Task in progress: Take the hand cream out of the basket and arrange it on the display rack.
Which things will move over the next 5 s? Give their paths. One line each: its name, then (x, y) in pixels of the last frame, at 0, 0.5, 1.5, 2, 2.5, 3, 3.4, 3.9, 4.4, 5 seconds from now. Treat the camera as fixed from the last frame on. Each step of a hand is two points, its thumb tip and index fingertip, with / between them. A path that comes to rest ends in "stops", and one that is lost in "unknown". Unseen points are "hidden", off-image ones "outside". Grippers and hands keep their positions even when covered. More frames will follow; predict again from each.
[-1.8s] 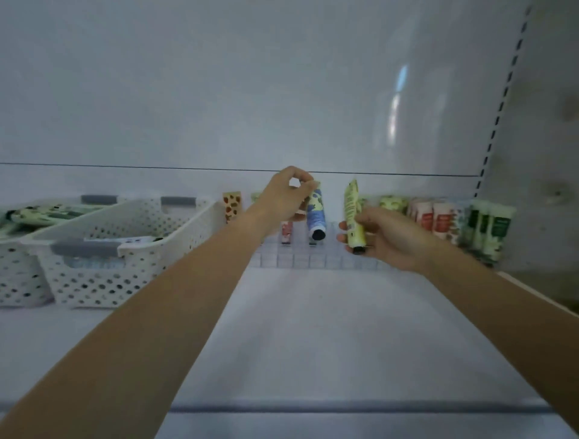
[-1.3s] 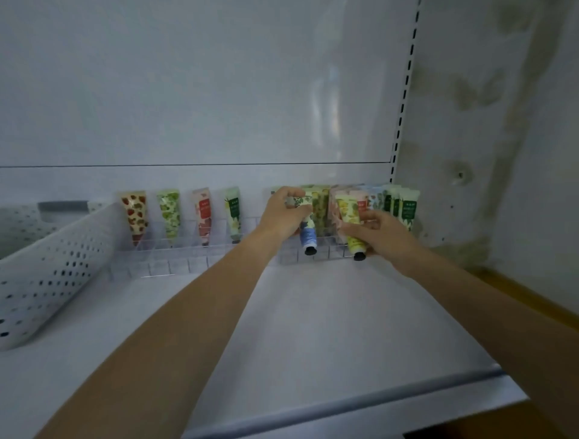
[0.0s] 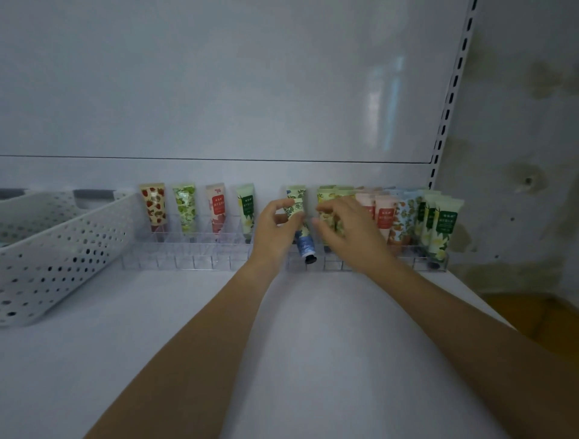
blueberry-print hand cream tube: (303, 235) (316, 237) (312, 191) (310, 192) (312, 211) stops
blueberry-print hand cream tube: hidden hidden hidden hidden hidden hidden hidden hidden (91, 226) (82, 133)
left hand: (301, 210)/(296, 200) (302, 219)/(310, 200) (297, 241)/(296, 236) (296, 240)/(296, 235) (289, 223)/(293, 217) (147, 155)/(159, 157) (50, 192)/(60, 191) (79, 230)/(99, 226) (78, 233)/(89, 218) (67, 116)/(63, 103)
right hand: (312, 218)/(315, 206) (303, 231)/(327, 188) (313, 171)/(311, 165) (311, 170)/(308, 166) (316, 172)/(307, 177) (220, 149)/(208, 144) (79, 191)/(80, 193) (74, 219)/(71, 219) (87, 251)/(96, 246) (143, 150)/(136, 166)

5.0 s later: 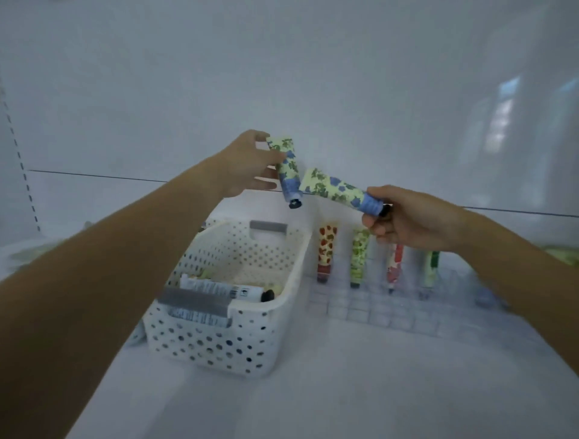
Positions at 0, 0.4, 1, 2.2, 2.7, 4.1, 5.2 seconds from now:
blueberry-print hand cream tube: (287, 170) (443, 201) (516, 257) (506, 267) stops
blueberry-print hand cream tube: (344, 193) (549, 213) outside (530, 277) (546, 279) stops
left hand: (289, 155)/(276, 142) (451, 177)/(449, 167) (521, 253)/(526, 246) (519, 262)/(515, 235) (491, 275)/(489, 252) (240, 240)/(246, 233) (247, 266)/(256, 264)
right hand: (362, 193)/(357, 210) (578, 224)/(549, 230) outside (546, 274)/(545, 231) (533, 323)/(518, 297) (268, 249)/(267, 253) (287, 236)/(276, 237)

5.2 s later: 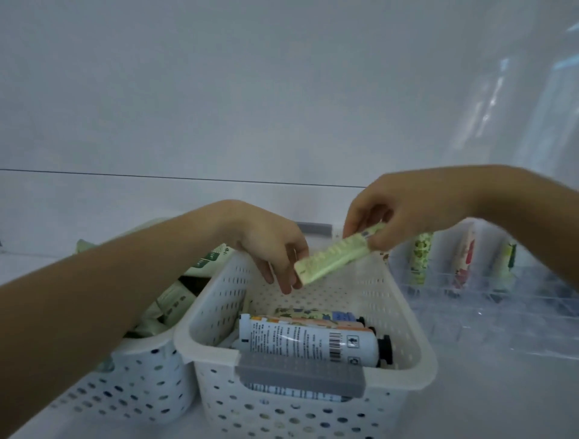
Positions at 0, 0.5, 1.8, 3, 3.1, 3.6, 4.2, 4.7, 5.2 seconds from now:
yellow pineapple hand cream tube: (340, 254) (403, 220) outside outside stops
left hand: (291, 281)/(303, 277) (299, 320)/(306, 316) outside outside outside outside outside outside (303, 210)/(306, 203)
right hand: (361, 246)/(341, 246) (417, 224)/(386, 223) outside outside outside outside outside outside (383, 228)/(357, 195)

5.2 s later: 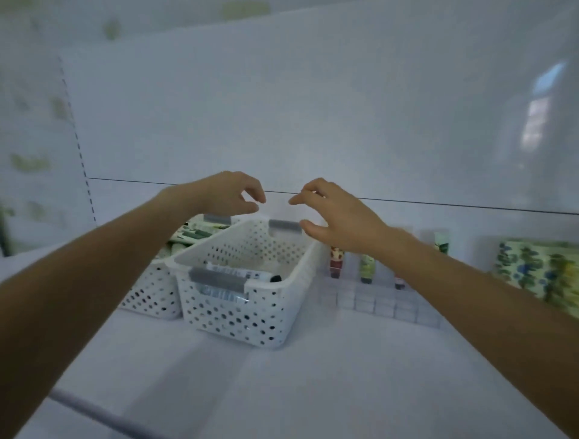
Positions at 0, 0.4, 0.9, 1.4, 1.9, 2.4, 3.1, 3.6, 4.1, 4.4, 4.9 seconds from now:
yellow pineapple hand cream tube: hidden hidden (266, 293) (262, 290) (277, 209) (341, 187) outside outside outside outside outside
light blue orange-print hand cream tube: hidden hidden (272, 258) (262, 261) (273, 236) (305, 173) (546, 255) (542, 284) (540, 285) (543, 286) (569, 296)
left hand: (257, 206)/(264, 202) (249, 244)/(257, 242) (259, 242)/(271, 241) (266, 265)/(280, 254) (270, 233)/(281, 226) (309, 154)/(310, 143) (545, 242)/(522, 220) (537, 272)/(515, 248) (533, 270)/(512, 245) (534, 273)/(515, 246) (554, 282)/(533, 257)
right hand: (300, 218)/(289, 196) (250, 246)/(245, 243) (285, 263)/(286, 252) (266, 290)/(266, 278) (276, 229)/(277, 219) (330, 198)/(337, 190) outside outside outside outside outside

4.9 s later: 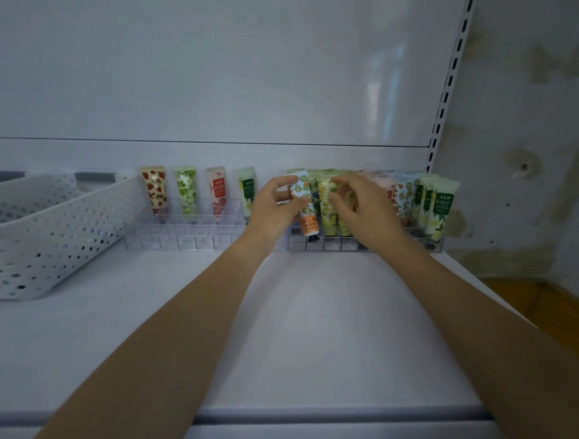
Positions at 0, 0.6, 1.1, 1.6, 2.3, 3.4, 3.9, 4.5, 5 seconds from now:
light blue orange-print hand cream tube: (305, 205) (400, 167) (434, 185) (415, 203) (411, 208) stops
light blue orange-print hand cream tube: (75, 226) (75, 226) (75, 226) (75, 226) (75, 226) (75, 226) (59, 194) (47, 116) (241, 150)
blueberry-print hand cream tube: (63, 231) (63, 231) (63, 231) (63, 231) (63, 231) (63, 231) (54, 218) (112, 133) (294, 168)
left hand: (306, 197)/(298, 180) (344, 214)/(363, 203) (371, 242)/(378, 219) (350, 236)/(358, 230) (218, 145)/(226, 140) (77, 227)/(101, 222) (79, 189)/(84, 188) (95, 81)/(70, 92) (247, 139)/(260, 121)
right hand: (328, 194)/(331, 174) (387, 179)/(427, 134) (422, 191)/(462, 146) (407, 206)/(428, 170) (268, 179)/(264, 151) (87, 233)/(88, 230) (72, 221)/(72, 214) (111, 156)/(133, 150) (270, 187)/(288, 179)

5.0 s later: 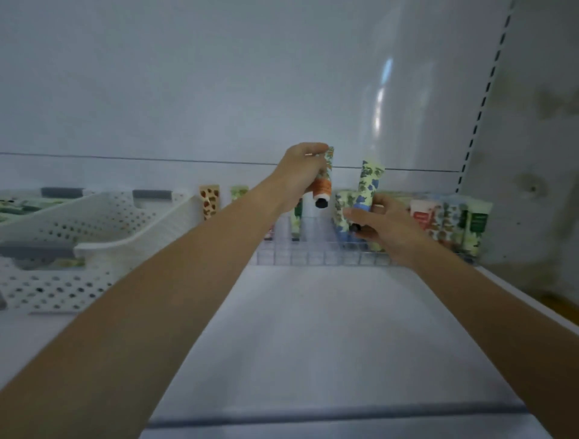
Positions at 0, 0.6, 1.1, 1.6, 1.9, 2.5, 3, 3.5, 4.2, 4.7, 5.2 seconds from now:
light blue orange-print hand cream tube: (324, 177) (357, 213) (329, 209) (334, 212) (366, 224) (468, 219) (453, 230) (458, 234) hidden hidden hidden
blueberry-print hand cream tube: (365, 193) (424, 210) (349, 219) (348, 221) (348, 221) (348, 221) (348, 221) hidden hidden hidden hidden
left hand: (321, 166)/(329, 150) (354, 209)/(350, 189) (325, 203)/(323, 183) (332, 207)/(328, 187) (360, 220)/(363, 203) (388, 265)/(394, 250) (380, 267)/(386, 255) (267, 165)/(276, 159) (118, 214)/(126, 207) (131, 218)/(142, 215) (143, 238)/(157, 233)
right hand: (341, 210)/(354, 202) (403, 216)/(419, 211) (338, 226)/(357, 213) (363, 195)/(367, 185) (356, 236)/(360, 211) (447, 228)/(463, 218) (437, 242)/(457, 231) (308, 181)/(305, 179) (112, 246)/(115, 245) (112, 259)/(131, 254) (135, 250)/(137, 245)

